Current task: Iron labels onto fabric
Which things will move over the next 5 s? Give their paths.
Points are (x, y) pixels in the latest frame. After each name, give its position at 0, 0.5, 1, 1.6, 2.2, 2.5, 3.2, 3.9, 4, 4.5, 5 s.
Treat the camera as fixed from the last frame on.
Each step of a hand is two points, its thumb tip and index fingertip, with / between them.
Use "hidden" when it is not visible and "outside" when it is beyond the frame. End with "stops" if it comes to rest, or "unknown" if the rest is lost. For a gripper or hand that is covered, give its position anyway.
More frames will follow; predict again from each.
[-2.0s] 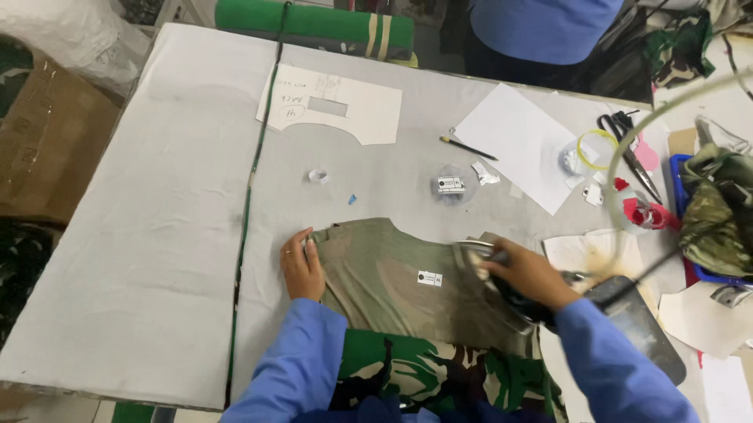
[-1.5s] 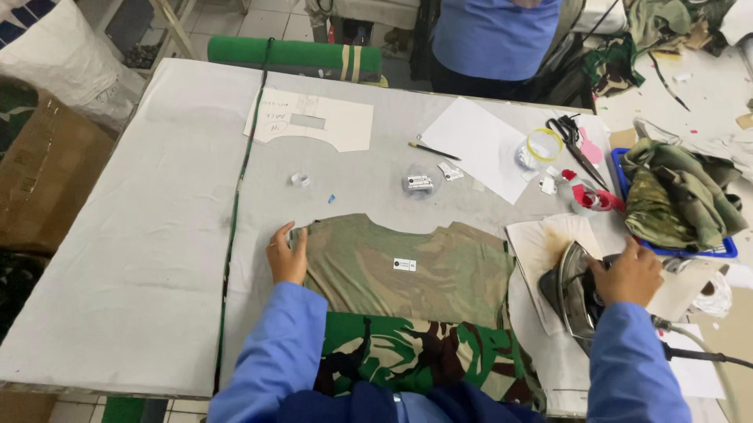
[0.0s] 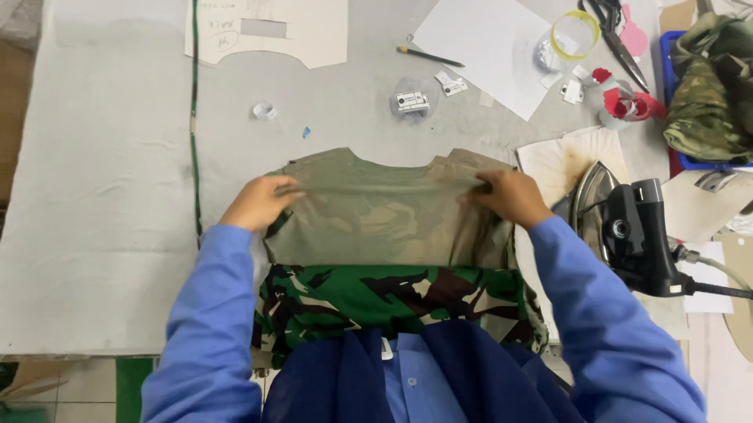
left hand: (302, 196)/(298, 187) (325, 178)/(311, 180) (321, 175)/(312, 177) (319, 172)/(304, 169) (372, 217)/(362, 183) stops
right hand: (472, 198)/(477, 178) (461, 189)/(488, 186) (495, 178)/(503, 179) (479, 168)/(493, 158) (411, 103)/(412, 88) (411, 102)/(409, 90) (415, 107)/(418, 91) (418, 105)/(419, 84) (416, 104)/(418, 89) (417, 100)/(419, 85) (425, 97)/(426, 82)

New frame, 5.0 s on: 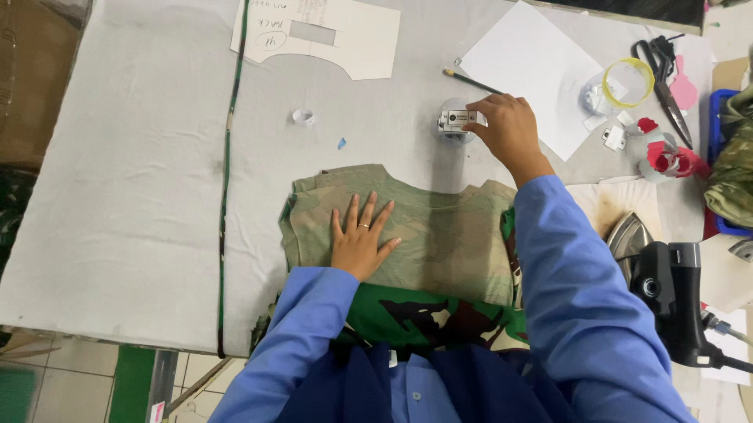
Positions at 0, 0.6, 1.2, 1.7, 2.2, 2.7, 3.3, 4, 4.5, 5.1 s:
black steam iron: (658, 293) (658, 293) (658, 293) (658, 293) (658, 293) (658, 293) (658, 293) (658, 293) (538, 240) (543, 255)
white size label: (461, 116) (451, 137) (420, 203) (401, 209) (420, 247) (423, 230) stops
left hand: (398, 240)/(392, 204) (398, 233)/(392, 202) (411, 197)/(407, 188) (401, 210)/(386, 185) (417, 252)/(411, 216) (408, 236)/(371, 186) (407, 232)/(371, 184) (365, 208)/(342, 177) (313, 195)/(302, 177) (309, 194)/(294, 178)
right hand: (469, 126)/(472, 112) (456, 150)/(461, 133) (429, 211)/(431, 194) (436, 167)/(442, 148) (434, 253)/(432, 245) (437, 232)/(460, 228) (433, 233)/(456, 230) (572, 227)/(630, 210) (515, 232)/(539, 210) (523, 224)/(548, 213)

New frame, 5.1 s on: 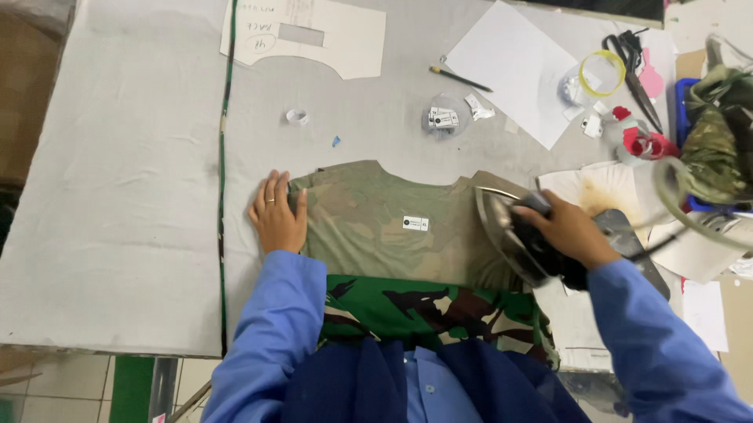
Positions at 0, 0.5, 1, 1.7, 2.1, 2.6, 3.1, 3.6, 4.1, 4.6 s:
black steam iron: (532, 239) (628, 265) stops
camouflage shirt panel: (409, 310) (409, 310) (406, 297) (405, 230) stops
white size label: hidden hidden hidden hidden hidden hidden (439, 116) (459, 103) (410, 228) (408, 213)
left hand: (304, 192)/(287, 176) (350, 234)/(340, 209) (398, 320)/(404, 307) (337, 195)/(324, 189) (331, 176)/(322, 174) (338, 192)/(318, 159) (374, 211)/(358, 179) (376, 211)/(360, 179) (376, 210)/(357, 179) (394, 220)/(349, 183)
right hand: (512, 209)/(534, 198) (618, 242)/(644, 220) (423, 307)/(433, 307) (479, 206)/(491, 200) (503, 191)/(508, 184) (471, 194)/(476, 172) (444, 117)/(444, 113) (460, 107)/(456, 99) (413, 226)/(412, 214) (417, 221)/(443, 213)

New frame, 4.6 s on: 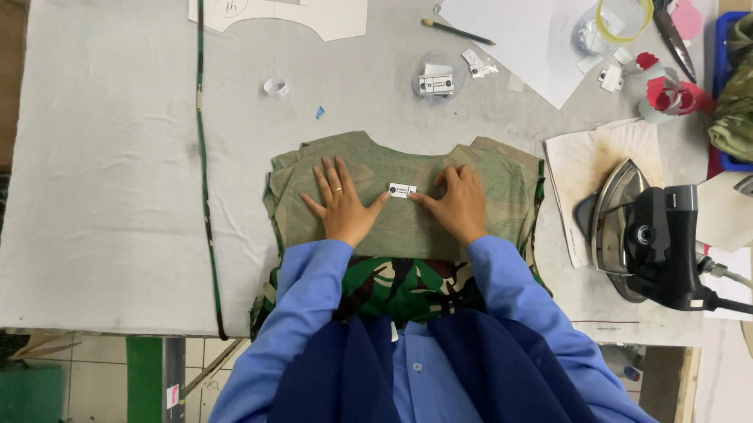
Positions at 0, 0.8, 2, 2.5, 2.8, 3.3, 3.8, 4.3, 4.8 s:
black steam iron: (652, 240) (652, 240) (468, 191) (649, 238) stops
camouflage shirt panel: (405, 288) (405, 288) (405, 288) (405, 288) (403, 288) (408, 289) (403, 294) (405, 218) (411, 211)
left hand: (388, 198)/(338, 160) (388, 195)/(342, 156) (283, 175)/(274, 165) (297, 182)/(281, 164) (408, 302)/(401, 288) (412, 317)/(404, 303) (349, 302)/(364, 298) (334, 191)/(312, 183) (329, 160)/(319, 156)
right hand: (413, 198)/(441, 188) (412, 195)/(439, 186) (435, 179)/(451, 154) (654, 195)/(730, 172) (418, 315)/(424, 305) (436, 308)/(430, 300) (468, 308)/(457, 296) (504, 179)/(504, 175) (488, 156)/(494, 162)

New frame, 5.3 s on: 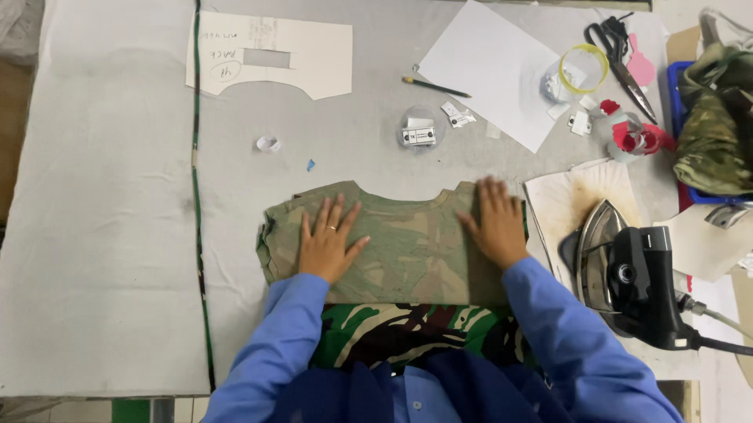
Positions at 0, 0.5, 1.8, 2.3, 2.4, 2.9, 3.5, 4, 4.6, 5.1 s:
black steam iron: (632, 278) (632, 278) (632, 278) (632, 278) (632, 278) (632, 278) (632, 278) (632, 278) (632, 278) (507, 242)
white size label: hidden (410, 131) (410, 132) (426, 247) (431, 250) (411, 297) (400, 240) stops
left hand: (365, 236)/(359, 203) (358, 230)/(346, 196) (356, 229)/(345, 196) (426, 242)/(423, 232) (430, 249)/(428, 237) (411, 292)/(405, 273) (382, 244)/(345, 211) (384, 244)/(344, 205) (363, 237)/(323, 207) (289, 223)/(275, 224)
right hand: (458, 212)/(479, 180) (421, 140)/(418, 134) (413, 141)/(410, 139) (427, 234)/(433, 234) (438, 239)/(440, 236) (424, 293)/(422, 282) (411, 242)/(423, 233) (412, 243)/(432, 238) (505, 231)/(531, 217) (487, 240)/(497, 211)

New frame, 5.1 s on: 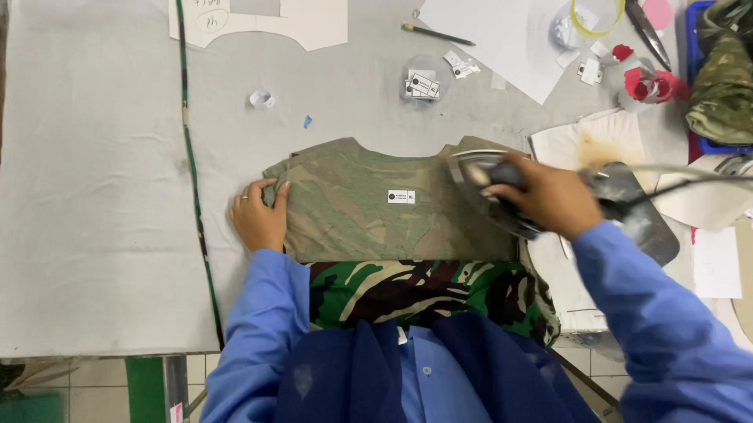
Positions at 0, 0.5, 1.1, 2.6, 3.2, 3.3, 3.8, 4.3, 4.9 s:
black steam iron: (512, 195) (494, 189) (647, 231) stops
camouflage shirt panel: (406, 293) (406, 293) (406, 293) (410, 244) (407, 301) (407, 302) (402, 212) (395, 211) (395, 211)
left hand: (288, 184)/(273, 185) (282, 187)/(273, 193) (380, 275)/(378, 261) (321, 275)/(324, 250) (321, 332)/(327, 334) (317, 330)/(324, 334) (330, 168)/(321, 163) (367, 188)/(370, 162) (357, 190)/(341, 157)
right hand: (491, 193)/(502, 164) (465, 176)/(476, 151) (459, 269)/(466, 243) (508, 263)/(506, 249) (501, 324)/(493, 319) (506, 331)/(493, 325) (470, 165)/(480, 163) (445, 181)/(447, 163) (420, 84)/(421, 77)

